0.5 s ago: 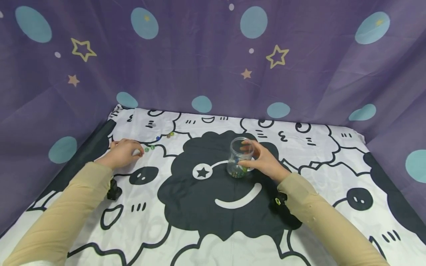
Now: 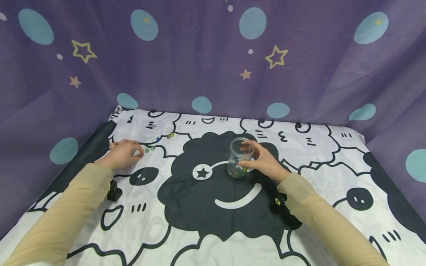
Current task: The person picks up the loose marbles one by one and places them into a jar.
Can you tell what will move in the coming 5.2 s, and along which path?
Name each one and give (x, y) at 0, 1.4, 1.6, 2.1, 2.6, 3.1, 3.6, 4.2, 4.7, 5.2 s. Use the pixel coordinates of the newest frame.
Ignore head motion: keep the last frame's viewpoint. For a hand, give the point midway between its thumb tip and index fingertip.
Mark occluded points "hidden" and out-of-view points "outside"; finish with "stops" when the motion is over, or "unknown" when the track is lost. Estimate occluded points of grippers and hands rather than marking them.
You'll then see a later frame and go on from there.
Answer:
dark amber marble: hidden (157, 158) (161, 158) (172, 158) (181, 159) (190, 158) (194, 154) (201, 147) (214, 143) (226, 140)
left hand: (137, 158) (151, 161) (154, 162) (166, 163) (177, 163) (186, 161) (191, 158) (197, 152) (210, 146) (223, 143)

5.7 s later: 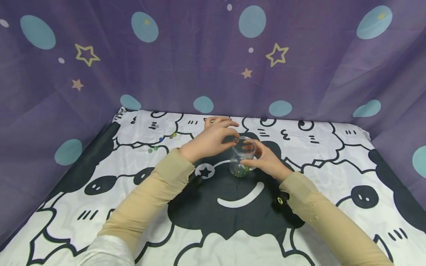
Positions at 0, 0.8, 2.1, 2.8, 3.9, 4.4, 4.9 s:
left hand: (233, 143) (231, 145) (212, 157) (199, 160) (170, 162) (155, 157) (144, 150)

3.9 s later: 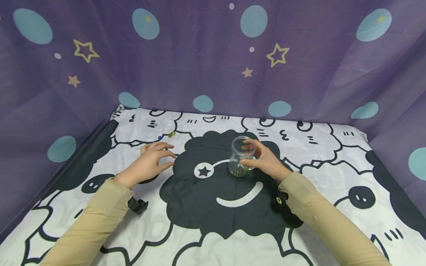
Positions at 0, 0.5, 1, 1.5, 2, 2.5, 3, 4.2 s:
left hand: (169, 161) (154, 155) (143, 148) (143, 146) (144, 149) stops

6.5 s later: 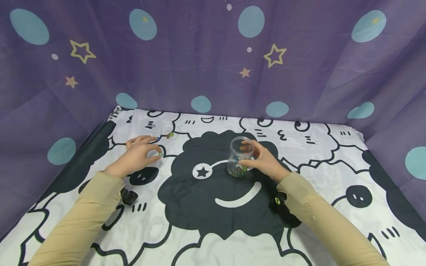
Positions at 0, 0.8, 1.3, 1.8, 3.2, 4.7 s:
green glass marble: (160, 154) (174, 149) (187, 145) (200, 138) (235, 140) hidden
left hand: (155, 157) (168, 151) (182, 147) (196, 141) (231, 143) (208, 153)

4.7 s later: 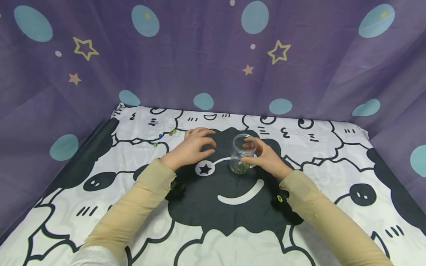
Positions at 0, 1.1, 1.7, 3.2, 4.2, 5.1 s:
left hand: (210, 151) (192, 154) (177, 156) (148, 144) stops

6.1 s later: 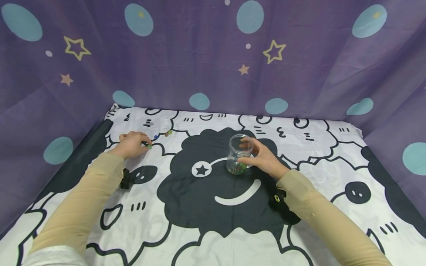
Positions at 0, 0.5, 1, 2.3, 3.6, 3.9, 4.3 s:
green glass marble: (150, 147) (149, 147) (151, 145) (167, 148) (196, 147) (206, 143) (221, 138)
left hand: (145, 148) (144, 147) (146, 147) (162, 150) (192, 149) (201, 145) (217, 140)

